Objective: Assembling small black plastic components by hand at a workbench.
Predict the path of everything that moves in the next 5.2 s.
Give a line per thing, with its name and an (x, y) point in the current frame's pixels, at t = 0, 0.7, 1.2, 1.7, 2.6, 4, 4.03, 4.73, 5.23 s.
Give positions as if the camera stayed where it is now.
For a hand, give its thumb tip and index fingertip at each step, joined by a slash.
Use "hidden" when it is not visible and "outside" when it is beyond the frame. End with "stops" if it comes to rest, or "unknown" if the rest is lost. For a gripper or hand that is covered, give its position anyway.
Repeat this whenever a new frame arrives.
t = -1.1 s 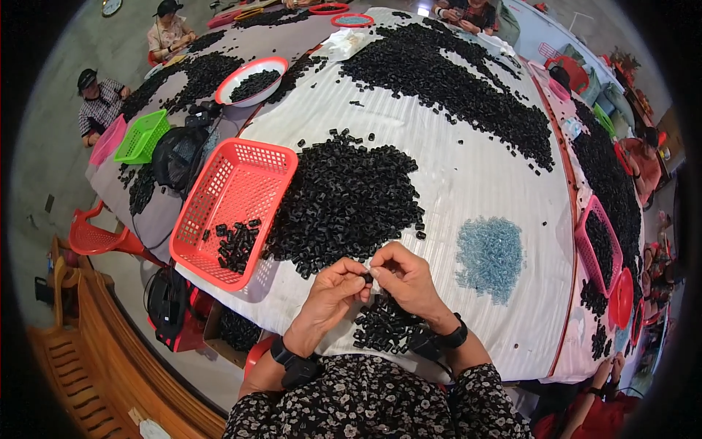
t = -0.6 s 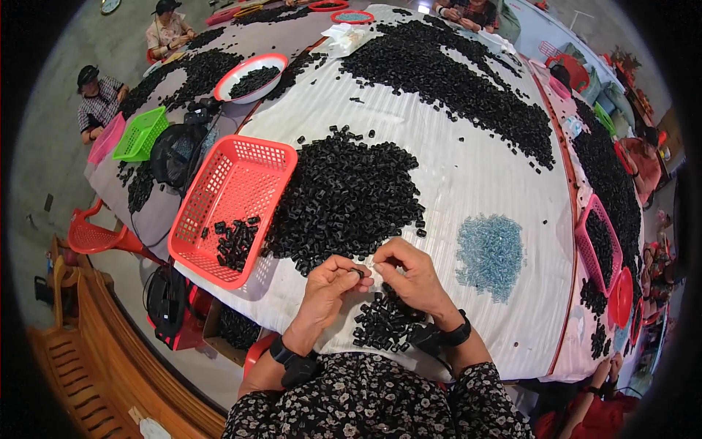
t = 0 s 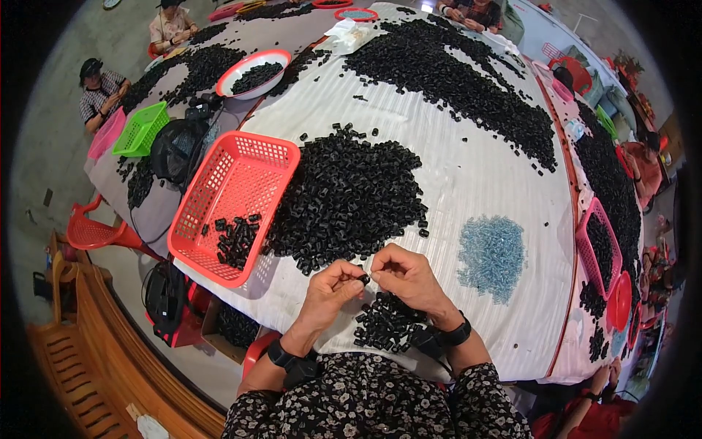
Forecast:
small black plastic component: (363, 279) (366, 276) (359, 285) (330, 270) (337, 267) (356, 273) (356, 273) (335, 285) (336, 286)
left hand: (361, 282)/(362, 276) (363, 279)/(365, 275) (354, 285)/(354, 279) (322, 271)/(326, 266) (332, 270)/(333, 264) (354, 278)/(352, 271) (354, 277)/(352, 272) (355, 280)/(350, 282) (354, 281)/(348, 284)
right hand: (375, 274)/(376, 271) (374, 276)/(378, 272) (372, 290)/(380, 288) (366, 273)/(361, 268) (365, 275)/(361, 268) (370, 269)/(369, 261) (370, 269)/(369, 262) (356, 291)/(354, 267) (352, 293)/(351, 274)

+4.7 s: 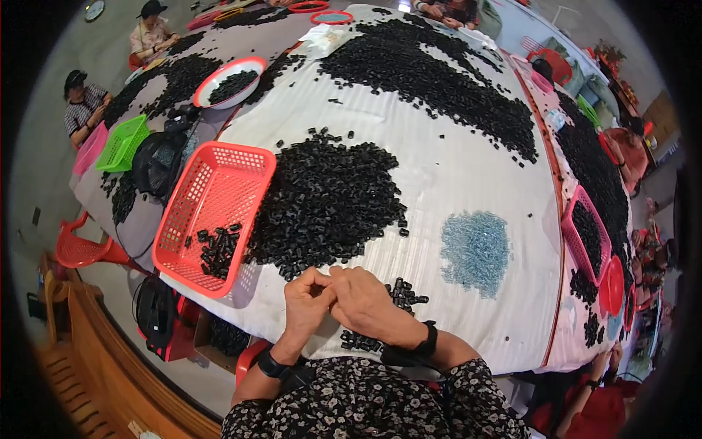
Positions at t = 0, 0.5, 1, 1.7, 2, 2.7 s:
left hand: (337, 284)/(332, 286) (337, 285)/(331, 288) (216, 243)/(216, 245) (208, 258)/(205, 254) (210, 257)/(206, 253) (257, 272)/(257, 269)
right hand: (339, 295)/(335, 271) (335, 297)/(333, 278) (478, 213)/(499, 202) (440, 218)/(449, 209) (375, 251)/(370, 240) (362, 253)/(361, 249)

